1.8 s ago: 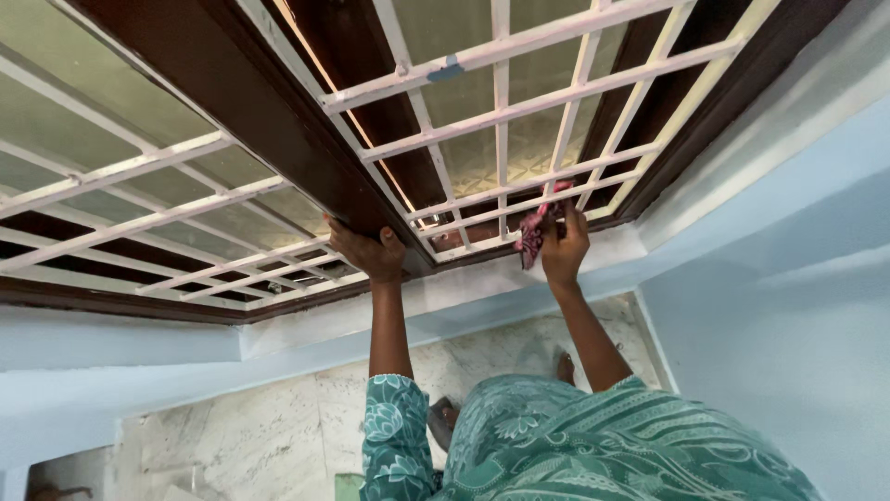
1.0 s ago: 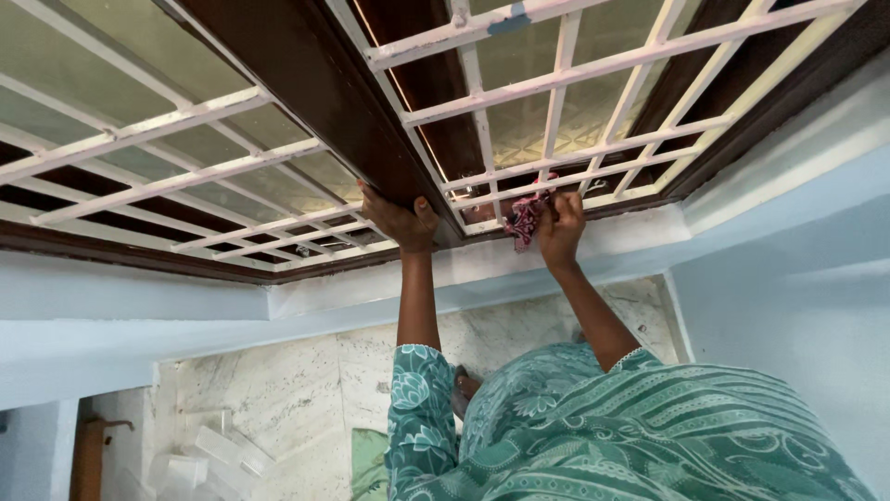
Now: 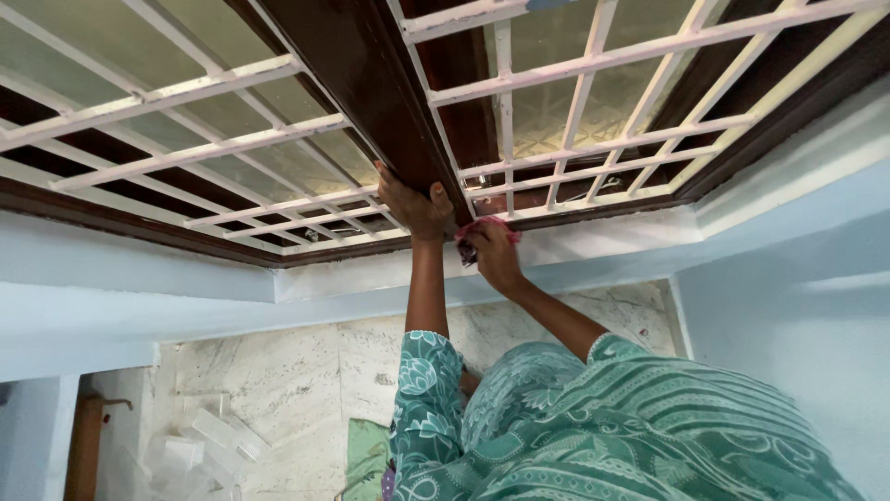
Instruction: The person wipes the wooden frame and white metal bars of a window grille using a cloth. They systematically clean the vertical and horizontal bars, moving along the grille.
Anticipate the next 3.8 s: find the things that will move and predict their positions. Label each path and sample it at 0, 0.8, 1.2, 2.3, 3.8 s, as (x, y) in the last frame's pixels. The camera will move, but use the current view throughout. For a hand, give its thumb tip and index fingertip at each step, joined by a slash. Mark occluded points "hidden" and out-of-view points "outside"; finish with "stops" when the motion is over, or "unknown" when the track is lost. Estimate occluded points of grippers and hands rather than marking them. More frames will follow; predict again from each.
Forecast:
pink and black patterned cloth: (483, 232) (701, 179) (660, 136) (440, 76) (533, 62)
left hand: (439, 183)/(381, 168) (436, 182)/(377, 163) (434, 183)/(382, 169) (328, 328)/(335, 252) (445, 128)/(434, 74)
right hand: (481, 245)/(469, 235) (720, 183)/(727, 172) (665, 143)/(658, 136) (449, 108)/(439, 102) (544, 94)/(535, 85)

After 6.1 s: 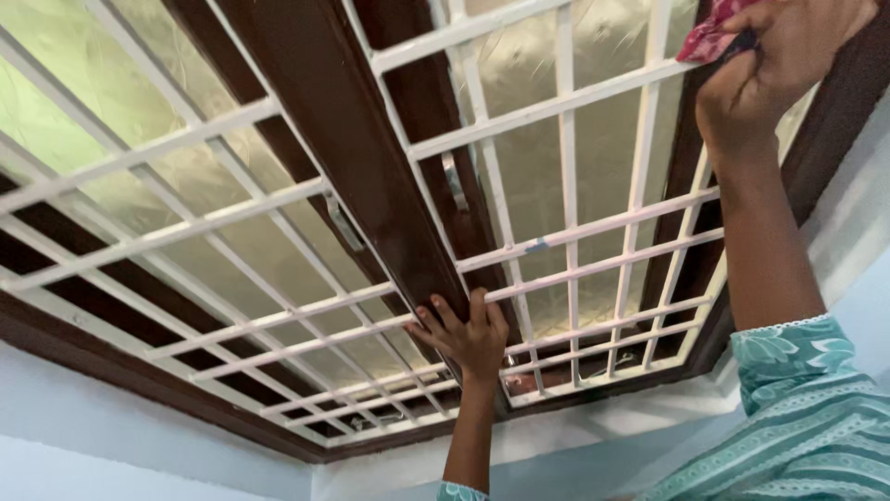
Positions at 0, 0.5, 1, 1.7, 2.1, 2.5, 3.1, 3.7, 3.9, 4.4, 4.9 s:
pink and black patterned cloth: (718, 31) (431, 126) (465, 180) (499, 234) (587, 246) (757, 228) (542, 340) (611, 336) (682, 304) (674, 336) (638, 329)
left hand: (481, 295)/(479, 291) (479, 290)/(480, 276) (467, 284)/(471, 275) (474, 294)/(460, 280) (478, 292)/(472, 276) (476, 288)/(470, 274) (475, 293)/(473, 279) (488, 289)/(480, 274) (486, 285)/(477, 272) (475, 282)/(467, 270) (476, 281)/(470, 268)
right hand: (773, 42)/(740, 29) (477, 116)/(443, 119) (815, 96)/(789, 79) (472, 282)/(477, 275) (572, 264)/(566, 261) (728, 249)/(724, 229) (533, 359)/(525, 354) (615, 345)/(610, 333) (687, 325)/(688, 308) (664, 356)/(671, 334) (654, 315)/(664, 301)

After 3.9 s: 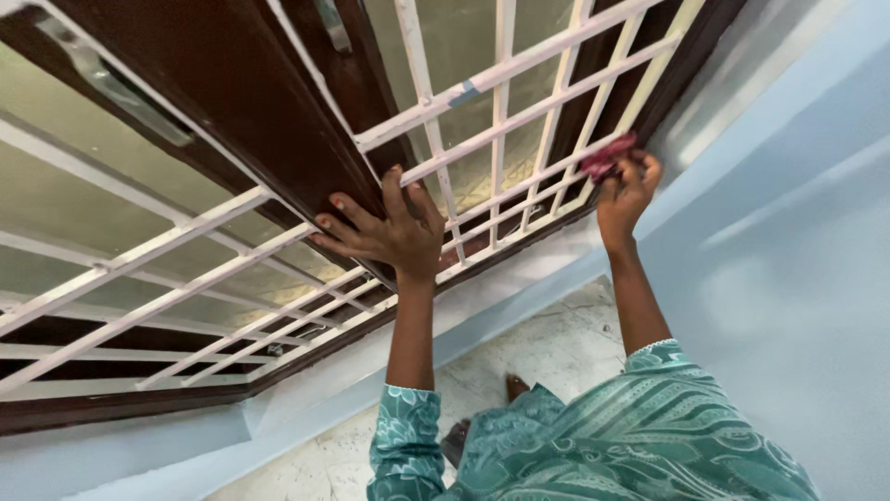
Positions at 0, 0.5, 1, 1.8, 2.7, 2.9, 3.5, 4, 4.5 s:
pink and black patterned cloth: (609, 157) (595, 191) (568, 193) (532, 222) (486, 265) (463, 249) (467, 282) (510, 247) (647, 189)
right hand: (614, 178)/(616, 160) (587, 213)/(592, 190) (582, 175)/(589, 157) (539, 213)/(545, 218) (486, 267)/(488, 260) (464, 251)/(465, 250) (455, 292)/(464, 291) (509, 250)/(514, 241) (647, 193)/(656, 191)

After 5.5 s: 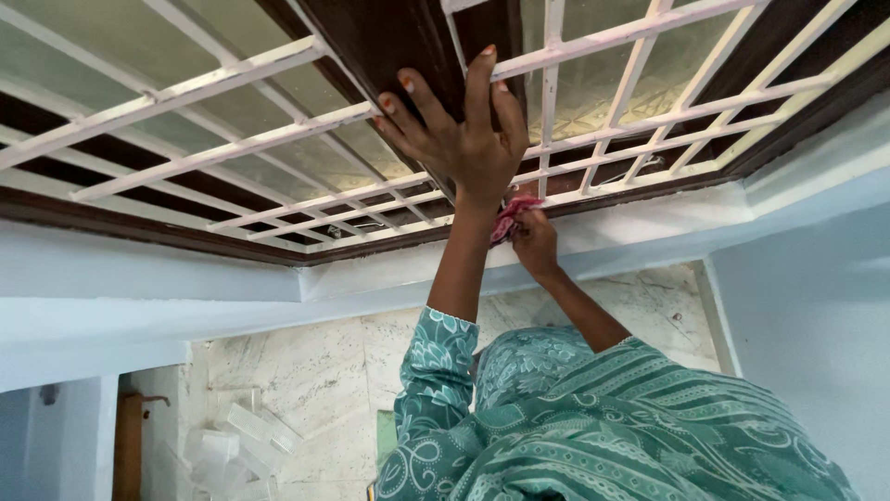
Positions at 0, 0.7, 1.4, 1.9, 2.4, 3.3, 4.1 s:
pink and black patterned cloth: (513, 216) (545, 214) (547, 217) (556, 238) (570, 242) (579, 220) (543, 228)
left hand: (491, 80)/(489, 51) (467, 177)/(464, 145) (545, 254)/(532, 228) (539, 267)/(548, 230) (549, 239)/(550, 227) (600, 247)/(578, 197) (503, 216)/(508, 198)
right hand: (519, 231)/(515, 218) (576, 203)/(547, 185) (551, 218)/(538, 206) (563, 244)/(553, 225) (571, 229)/(558, 219) (655, 208)/(583, 190) (580, 202)/(574, 183)

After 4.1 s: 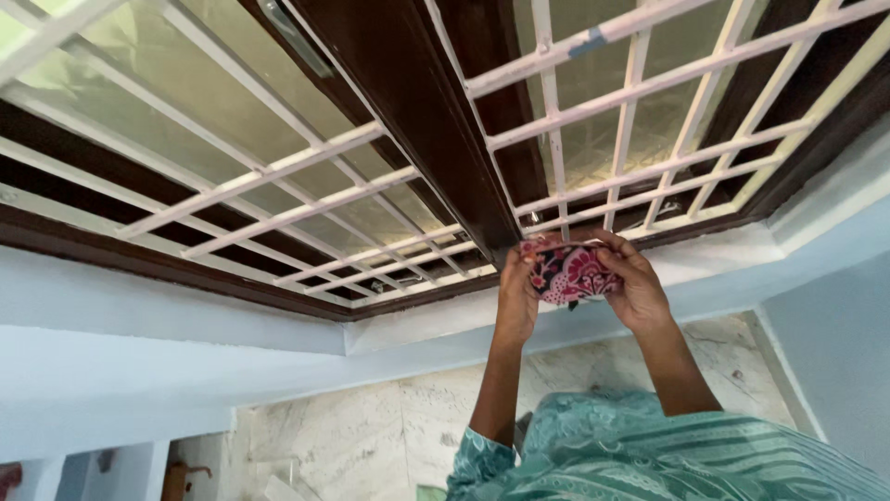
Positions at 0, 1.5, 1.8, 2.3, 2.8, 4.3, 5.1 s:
pink and black patterned cloth: (572, 273) hidden (479, 72) (483, 176) (506, 244) (457, 140) (479, 177)
right hand: (604, 248)/(596, 232) (519, 160)/(525, 155) (515, 168)/(516, 163) (590, 210)/(589, 187) (582, 209)/(588, 181) (577, 217)/(583, 188) (574, 217)/(589, 185)

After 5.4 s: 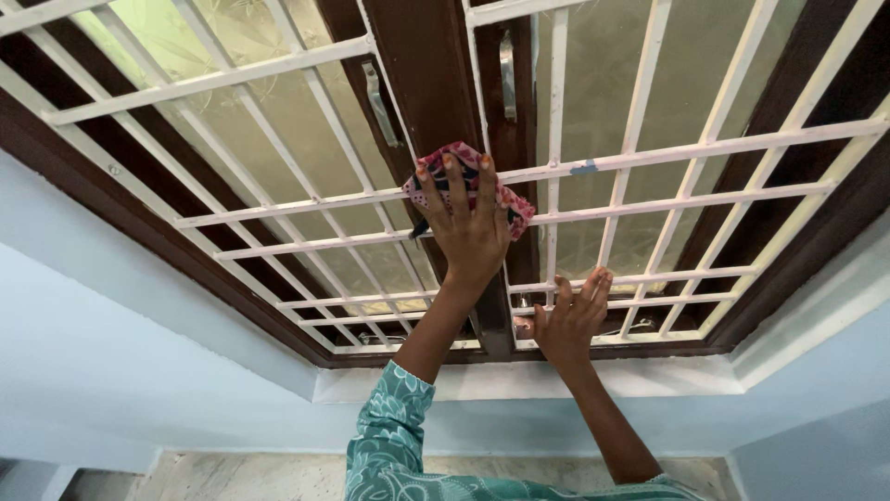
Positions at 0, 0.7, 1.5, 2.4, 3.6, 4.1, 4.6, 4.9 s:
pink and black patterned cloth: (464, 188) (605, 180) (771, 156) (511, 200) (754, 159) (716, 167) (552, 194) (684, 178)
left hand: (498, 197)/(488, 163) (642, 202)/(628, 160) (800, 201)/(834, 157) (543, 239)/(522, 190) (470, 259)/(441, 238) (475, 262)/(447, 239) (469, 260)/(439, 239) (469, 260)/(438, 238)
right hand: (536, 302)/(562, 275) (535, 306)/(560, 276) (536, 308)/(557, 277) (545, 302)/(554, 275) (748, 150)/(736, 138) (709, 177)/(705, 166) (504, 197)/(491, 179) (635, 173)/(636, 163)

